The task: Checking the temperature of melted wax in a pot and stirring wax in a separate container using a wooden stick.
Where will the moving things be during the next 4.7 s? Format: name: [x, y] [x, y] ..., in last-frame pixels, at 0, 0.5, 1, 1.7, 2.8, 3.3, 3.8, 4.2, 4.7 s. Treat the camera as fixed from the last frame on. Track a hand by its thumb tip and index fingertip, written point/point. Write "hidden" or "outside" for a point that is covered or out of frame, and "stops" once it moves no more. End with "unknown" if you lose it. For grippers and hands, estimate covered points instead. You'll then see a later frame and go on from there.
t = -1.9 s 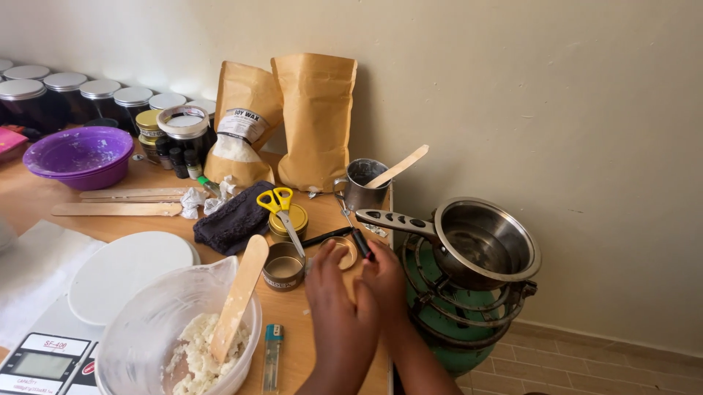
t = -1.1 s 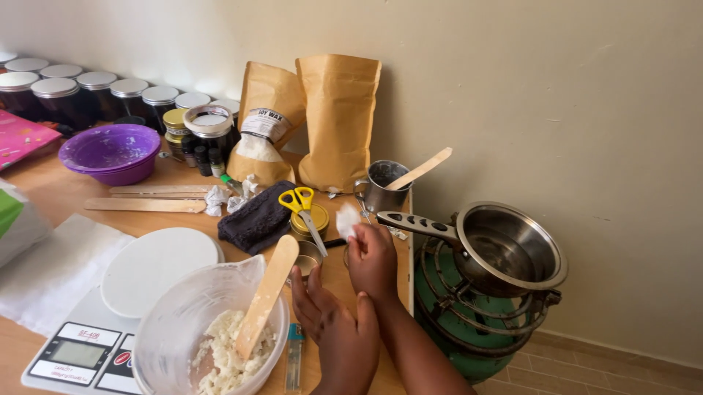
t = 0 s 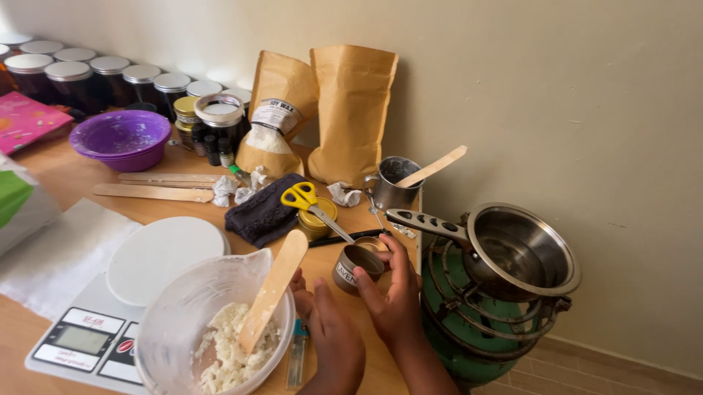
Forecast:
small open metal tin: [358, 269] [367, 218] [354, 219] [355, 205] stops
clear lighter with blue top: [298, 352] [298, 352] [298, 352] [298, 352] [298, 352] [298, 352] [293, 344] [321, 295] [266, 247]
left hand: [315, 283]/[301, 272] [333, 279]/[325, 263] [337, 278]/[327, 261] [341, 276]/[333, 262] [340, 256]/[349, 250] [401, 306]/[407, 293] [422, 334]/[422, 316] [424, 336]/[428, 319] [410, 317]/[412, 302]
right hand: [360, 271]/[380, 236] [353, 228]/[386, 197] [342, 230]/[365, 202] [362, 273]/[362, 277] [391, 262]/[396, 233] [346, 285]/[347, 273] [304, 361]/[305, 307] [321, 304]/[324, 290] [319, 303]/[294, 271]

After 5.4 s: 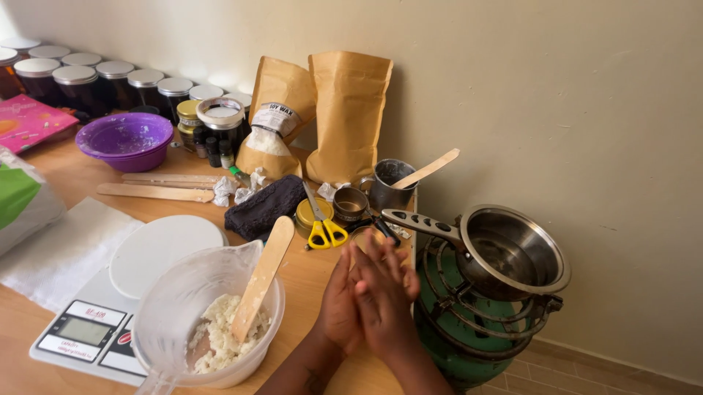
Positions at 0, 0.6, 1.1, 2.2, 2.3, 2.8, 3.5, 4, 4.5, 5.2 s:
left hand: [347, 245]/[385, 231] [399, 251]/[383, 226] [408, 206]/[398, 222] [435, 270]/[429, 256] [437, 272]/[434, 258] [436, 271]/[436, 259] [433, 268]/[433, 256] [426, 268]/[430, 257] [413, 239]/[405, 239] [396, 211]/[408, 219]
right hand: [372, 278]/[366, 242] [434, 220]/[428, 225] [428, 216]/[422, 218] [456, 344]/[481, 333] [453, 343]/[486, 331] [476, 329]/[487, 329] [481, 326]/[486, 334] [495, 328]/[491, 333] [456, 284]/[441, 283] [435, 224]/[424, 226]

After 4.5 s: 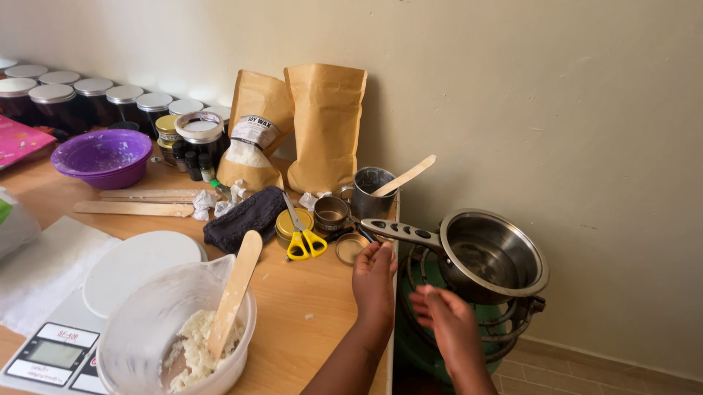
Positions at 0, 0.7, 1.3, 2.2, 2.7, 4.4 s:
steel saucepan: [491, 256] [490, 256] [496, 249] [460, 270] [463, 261] hidden
clear plastic jug of wax: [178, 331] [178, 331] [178, 331] [178, 331] [178, 331] [228, 204]
wooden stirring stick: [235, 293] [235, 293] [235, 293] [235, 293] [235, 293] [320, 138]
left hand: [385, 245]/[380, 244] [372, 216]/[384, 224] [356, 242]/[366, 245] [274, 296]/[293, 295] [329, 377]/[321, 338] [125, 192]/[146, 201]
right hand: [429, 288]/[416, 287] [411, 228]/[401, 230] [404, 240]/[398, 237] [342, 293]/[349, 279] [338, 292]/[349, 279] unknown

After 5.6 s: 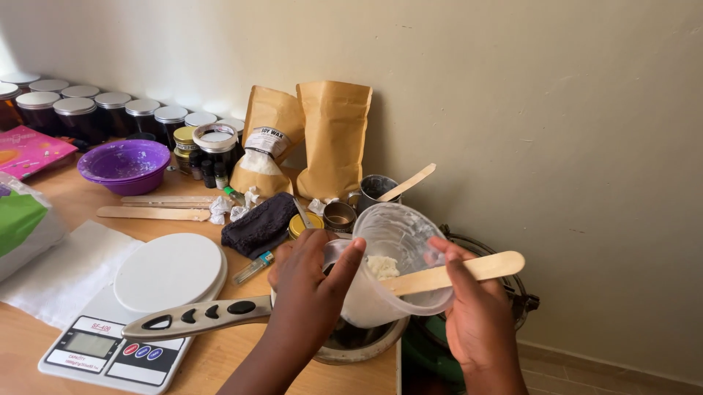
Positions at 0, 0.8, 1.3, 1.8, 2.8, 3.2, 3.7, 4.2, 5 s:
steel saucepan: [354, 335] [333, 305] [333, 307] [337, 312] stops
clear plastic jug of wax: [393, 263] [371, 275] [365, 279] [363, 278] [350, 286] [337, 298] [335, 291] [339, 287] [336, 281]
wooden stirring stick: [453, 273] [425, 277] [417, 284] [414, 287] [401, 294] [384, 301] [381, 298] [382, 306] [406, 300]
left hand: [356, 243]/[336, 268] [193, 311]/[183, 315] [198, 271]/[180, 273] [305, 278]/[301, 256] [291, 284]/[288, 268] [279, 275]/[280, 274] [283, 273]/[285, 273] [296, 280]/[294, 268] [291, 276]/[293, 273]
right hand: [456, 254]/[436, 242] [427, 263]/[413, 251] [417, 271]/[406, 257] [417, 269]/[406, 255] [403, 275]/[392, 260] [382, 284]/[374, 266] [380, 284]/[375, 266] [391, 291]/[389, 271] [426, 309]/[407, 292]

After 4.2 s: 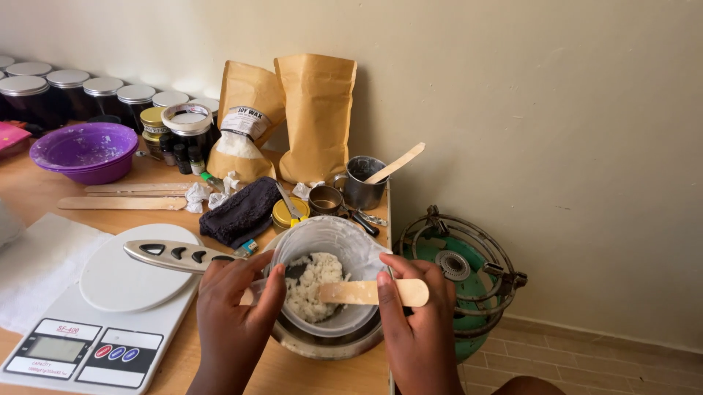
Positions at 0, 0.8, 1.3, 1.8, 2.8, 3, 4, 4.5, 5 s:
wooden stirring stick: [373, 293] [397, 290] [372, 279] [346, 281] [346, 288] [347, 283] [346, 296] [366, 281] [353, 274]
left hand: [281, 271]/[278, 258] [275, 267]/[277, 264] [268, 265]/[278, 272] [263, 266]/[276, 270] [266, 264]/[274, 290] [267, 265]/[278, 281] [267, 267]/[276, 282] [265, 266]/[271, 296] [265, 268]/[276, 288]
right hand: [384, 279]/[380, 258] [422, 299]/[401, 281] [382, 280]/[376, 269] [363, 280]/[353, 270] [370, 278]/[352, 274] [373, 273]/[356, 269] [363, 278]/[350, 277] [367, 287]/[353, 273] [365, 272]/[360, 262]

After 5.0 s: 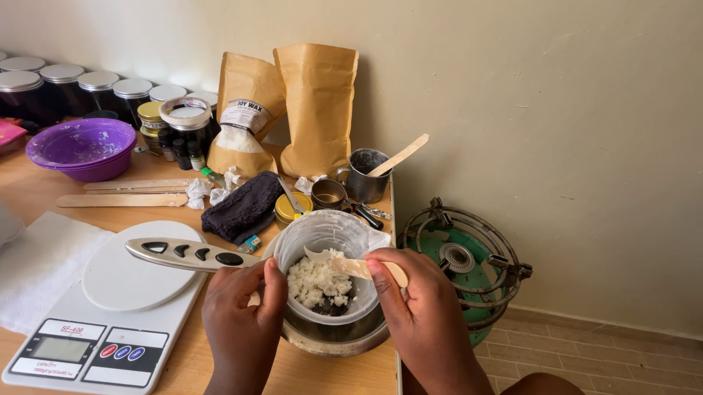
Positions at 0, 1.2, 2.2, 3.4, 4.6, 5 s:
clear plastic jug of wax: [330, 267] [318, 268] [323, 271] [330, 264] [315, 271] [323, 272]
wooden stirring stick: [360, 269] [331, 282] [277, 263] [277, 263] [330, 274] [338, 276]
left hand: [271, 264]/[282, 284] [263, 259]/[266, 273] [256, 262]/[259, 300] [280, 262]/[274, 248] [255, 271]/[260, 264] [265, 267]/[267, 260]
right hand: [374, 267]/[368, 257] [348, 294]/[345, 275] [333, 268]/[332, 249] [346, 329]/[351, 309] [351, 283]/[339, 273] [358, 286]/[344, 272]

